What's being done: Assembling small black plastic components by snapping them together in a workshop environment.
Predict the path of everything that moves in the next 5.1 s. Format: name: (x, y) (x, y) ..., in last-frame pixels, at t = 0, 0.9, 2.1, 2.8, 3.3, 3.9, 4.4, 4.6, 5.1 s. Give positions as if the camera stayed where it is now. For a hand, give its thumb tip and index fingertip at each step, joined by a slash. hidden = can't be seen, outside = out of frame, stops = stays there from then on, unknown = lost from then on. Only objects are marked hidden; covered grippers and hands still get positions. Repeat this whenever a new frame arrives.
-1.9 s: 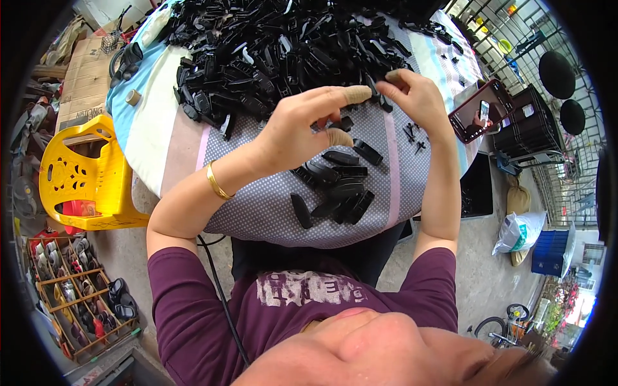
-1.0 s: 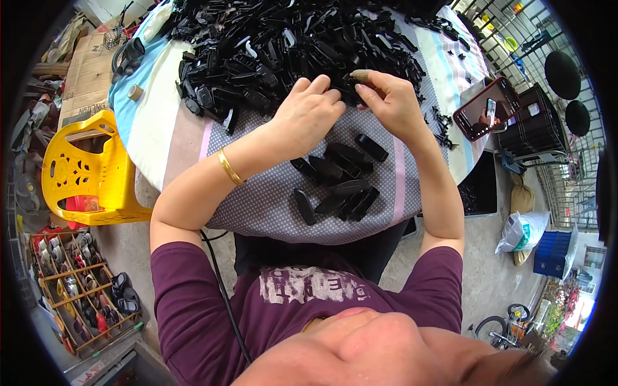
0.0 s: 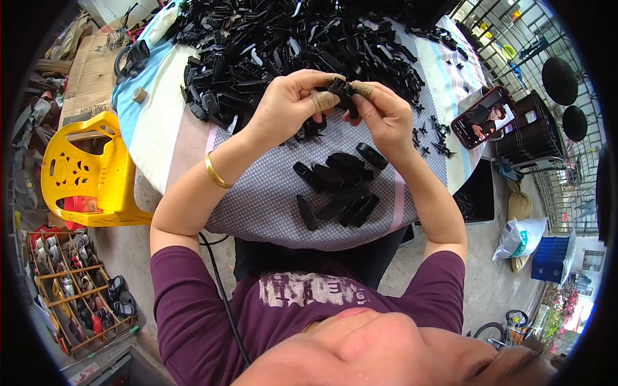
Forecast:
black plastic clip: (343, 95) (343, 94) hidden (355, 176) stops
black plastic clip: hidden hidden hidden (340, 67) (334, 87) (343, 83) (343, 83) (344, 84) (345, 96)
left hand: (334, 102)/(340, 81) (332, 99)/(337, 78) (366, 176)/(381, 150) (337, 77)/(338, 65) (325, 57)/(339, 65) (336, 85)/(340, 65) (334, 90)/(338, 69) (339, 93)/(340, 71) (337, 93)/(347, 79)
right hand: (354, 99)/(345, 90) (353, 98)/(346, 90) (380, 93)/(386, 87) (373, 82)/(380, 63) (342, 105)/(347, 87) (350, 96)/(350, 76) (350, 100)/(351, 79) (348, 102)/(351, 80) (338, 114)/(339, 99)

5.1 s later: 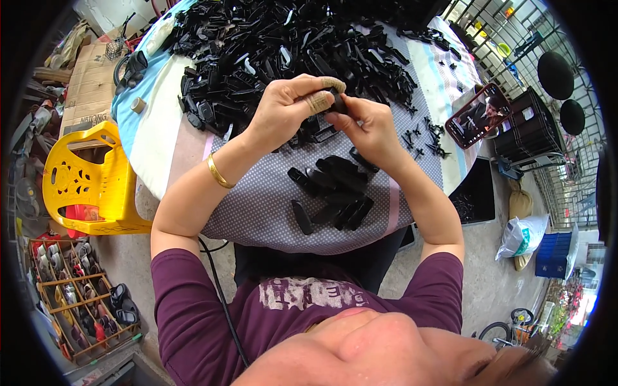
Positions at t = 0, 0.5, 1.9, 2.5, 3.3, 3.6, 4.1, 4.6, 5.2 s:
black plastic clip: (336, 100) (350, 165) hidden hidden hidden hidden hidden hidden hidden
black plastic clip: hidden hidden (339, 95) (344, 82) (342, 88) (342, 88) (341, 92) (340, 86) (349, 97)
left hand: (328, 98)/(337, 84) (358, 181)/(368, 158) (331, 109)/(346, 83) (333, 88)/(337, 71) (332, 93)/(341, 72) (334, 97)/(341, 75) (333, 90)/(341, 78) (330, 82)/(340, 70) (341, 108)/(346, 84)
right hand: (330, 118)/(331, 104) (378, 97)/(385, 88) (351, 90)/(345, 78) (364, 85)/(351, 78) (354, 95)/(344, 85) (355, 94)/(349, 85) (336, 105)/(347, 94) (355, 96)/(353, 98) (361, 100)/(349, 83)

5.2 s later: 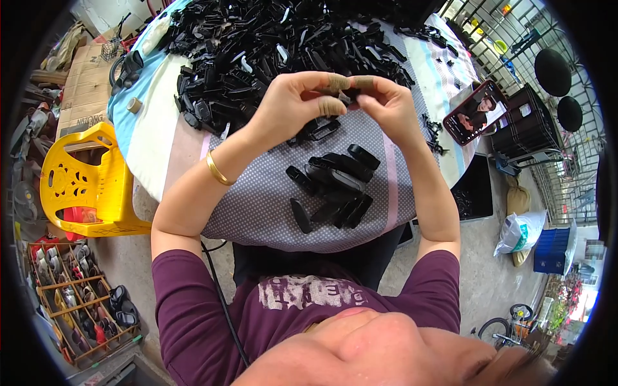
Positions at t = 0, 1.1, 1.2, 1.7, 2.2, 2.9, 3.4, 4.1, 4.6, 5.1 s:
black plastic clip: (348, 95) (282, 179) stops
black plastic clip: hidden (296, 92) (293, 98) (320, 102) (320, 105) (323, 114) (355, 185) hidden hidden hidden
black plastic clip: hidden hidden hidden hidden hidden hidden hidden (339, 101) (312, 97) (315, 100)
left hand: (340, 106)/(345, 82) (305, 103)/(305, 90) (306, 104)/(300, 89) (313, 115)/(316, 89) (313, 114)/(314, 89) (314, 114)/(325, 97) (339, 202)/(362, 175) (288, 124)/(295, 111) (308, 110)/(308, 84) (313, 114)/(313, 86)
right hand: (359, 97)/(348, 80) (331, 139)/(326, 124) (332, 132)/(327, 120) (336, 104)/(321, 103) (333, 109)/(322, 109) (316, 130)/(325, 118) (381, 91)/(385, 84) (336, 109)/(334, 92) (323, 112)/(322, 91) (321, 115)/(322, 95)

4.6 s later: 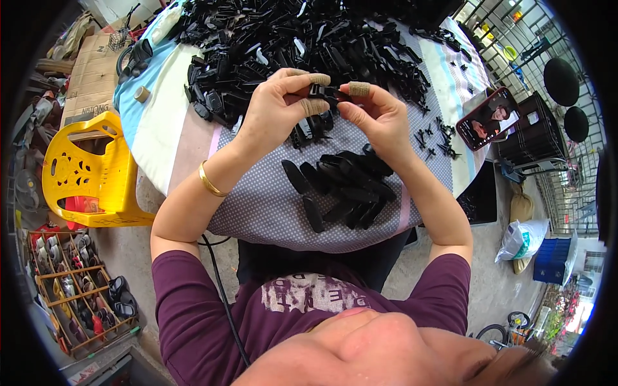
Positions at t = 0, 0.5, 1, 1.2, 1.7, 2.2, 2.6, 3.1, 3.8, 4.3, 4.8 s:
black plastic clip: (328, 94) (331, 97) (333, 101) (339, 104) (341, 119) (333, 161) (326, 196) stops
black plastic clip: hidden hidden hidden hidden hidden hidden (405, 85) (373, 97) (319, 89) (321, 92) (325, 104)
left hand: (325, 106)/(326, 80) (330, 111)/(330, 82) (329, 106)/(334, 77) (330, 110)/(338, 83) (334, 125)/(343, 101) (339, 198)/(359, 175) (286, 143)/(296, 128) (297, 136)/(309, 127) (304, 87)/(314, 69) (312, 95)/(318, 74) (313, 103)/(324, 85)
right hand: (340, 110)/(340, 88) (338, 112)/(339, 93) (330, 117)/(336, 95) (330, 127)/(328, 118) (327, 133)/(339, 125) (403, 86)/(409, 76) (393, 92)/(398, 78) (372, 111)/(369, 89) (333, 97)/(323, 80) (330, 99)/(324, 85) (315, 124)/(322, 108)

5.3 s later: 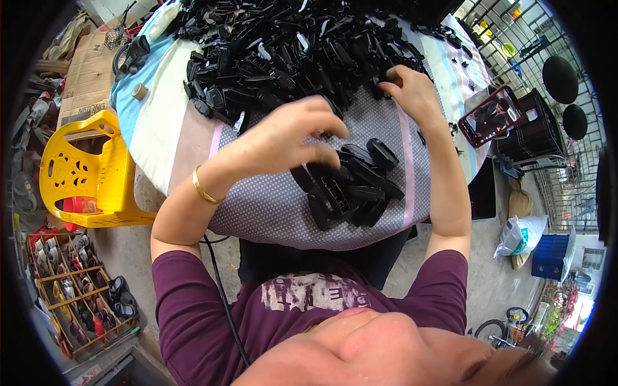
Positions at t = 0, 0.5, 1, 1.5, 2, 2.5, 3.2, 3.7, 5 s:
black plastic clip: (322, 116) (314, 133) (307, 149) stops
black plastic clip: hidden (394, 70) (329, 91) (327, 90) (331, 98) (335, 103) (329, 172) (329, 172) hidden
black plastic clip: hidden hidden hidden hidden hidden hidden hidden (371, 83) (338, 91)
left hand: (334, 163)/(341, 137) (305, 127)/(320, 114) (327, 110)/(325, 76) (316, 97)/(314, 65) (318, 94)/(326, 65) (325, 112)/(333, 89) (335, 148)/(342, 126) (322, 120)/(331, 110) (326, 100)/(327, 73)
right hand: (387, 86)/(393, 75) (398, 81)/(387, 49) (341, 96)/(334, 74) (330, 108)/(333, 82) (318, 123)/(321, 109) (327, 122)/(333, 101) (409, 100)/(413, 93) (373, 90)/(363, 64) (341, 91)/(342, 79)

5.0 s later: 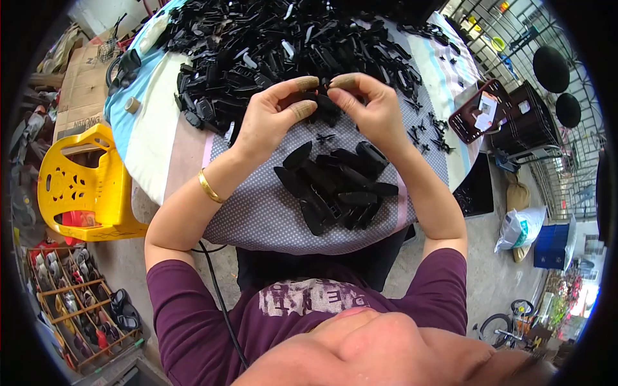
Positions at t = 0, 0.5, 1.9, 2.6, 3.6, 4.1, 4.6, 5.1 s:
black plastic clip: (324, 96) (319, 98) (319, 206) stops
black plastic clip: hidden hidden hidden (331, 90) (320, 94) (323, 104) (337, 197) (337, 197)
left hand: (314, 106)/(314, 79) (312, 105)/(309, 75) (322, 114)/(333, 99) (314, 101)/(317, 82) (315, 99)/(317, 77) (312, 101)/(322, 84) (327, 127)/(335, 112) (330, 106)/(323, 89)
right hand: (328, 96)/(329, 84) (317, 112)/(320, 89) (354, 112)/(356, 94) (358, 92)/(353, 74) (333, 97)/(330, 85) (320, 123)/(322, 114) (387, 78)/(388, 71) (379, 80)/(389, 81)

